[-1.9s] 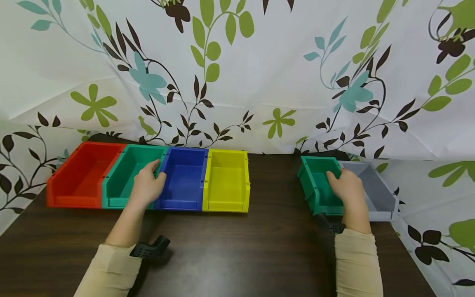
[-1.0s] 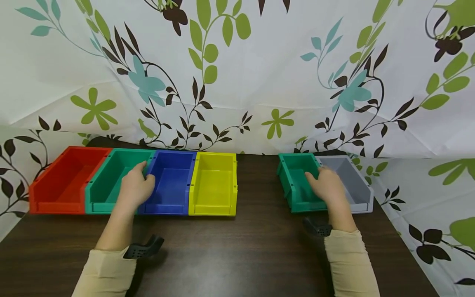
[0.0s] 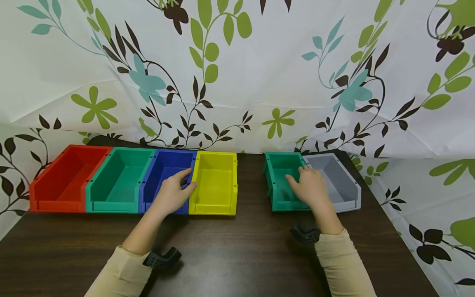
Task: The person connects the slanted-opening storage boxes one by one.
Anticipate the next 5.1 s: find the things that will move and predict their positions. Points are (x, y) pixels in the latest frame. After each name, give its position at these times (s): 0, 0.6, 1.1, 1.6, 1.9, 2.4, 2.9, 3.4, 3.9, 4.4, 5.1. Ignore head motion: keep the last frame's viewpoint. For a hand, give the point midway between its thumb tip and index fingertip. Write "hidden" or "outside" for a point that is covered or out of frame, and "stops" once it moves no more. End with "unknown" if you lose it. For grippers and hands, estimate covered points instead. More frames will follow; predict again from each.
green storage box: (286, 181) (271, 180) (268, 179) (264, 176) (263, 174) (262, 175) (261, 175) (261, 175) (259, 176) stops
right hand: (294, 173) (288, 172) (286, 171) (284, 169) (284, 168) (282, 168) (279, 166) (277, 164) (244, 167) (236, 170) (235, 174)

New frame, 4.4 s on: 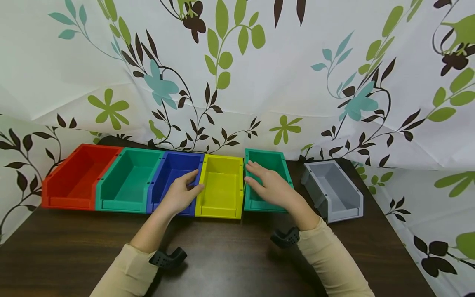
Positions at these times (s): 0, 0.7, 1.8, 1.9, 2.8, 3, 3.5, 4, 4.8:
gray storage box: (333, 190) (333, 190) (333, 190) (333, 190) (333, 190) (335, 190) (332, 189) (324, 187) (311, 181)
right hand: (244, 174) (243, 177) (240, 184) (240, 184) (311, 173) (331, 170) (351, 178) (344, 184) (331, 178)

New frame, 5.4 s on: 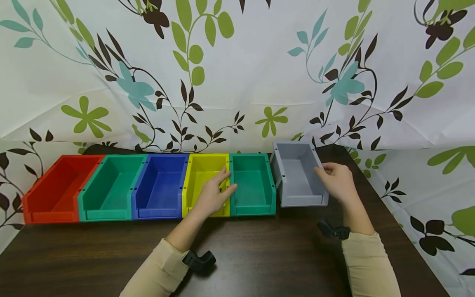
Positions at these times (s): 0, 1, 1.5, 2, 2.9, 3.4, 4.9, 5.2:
right hand: (319, 168) (315, 158) (281, 171) (279, 171) (277, 176) (276, 176) (272, 168) (272, 167)

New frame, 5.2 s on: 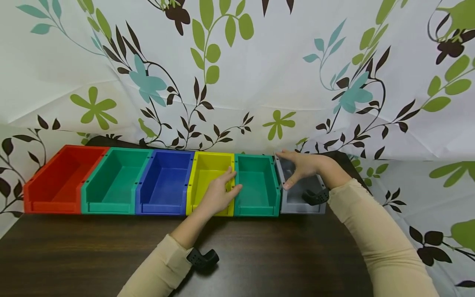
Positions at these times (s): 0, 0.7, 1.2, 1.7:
connected row of red, green, blue and yellow storage boxes: (134, 181) (134, 181) (135, 181) (164, 177)
green storage box: (257, 186) (257, 186) (257, 185) (279, 181)
gray storage box: (300, 185) (297, 186) (297, 186) (317, 183)
left hand: (236, 179) (237, 178) (238, 179) (260, 175)
right hand: (278, 170) (275, 173) (272, 172) (290, 167)

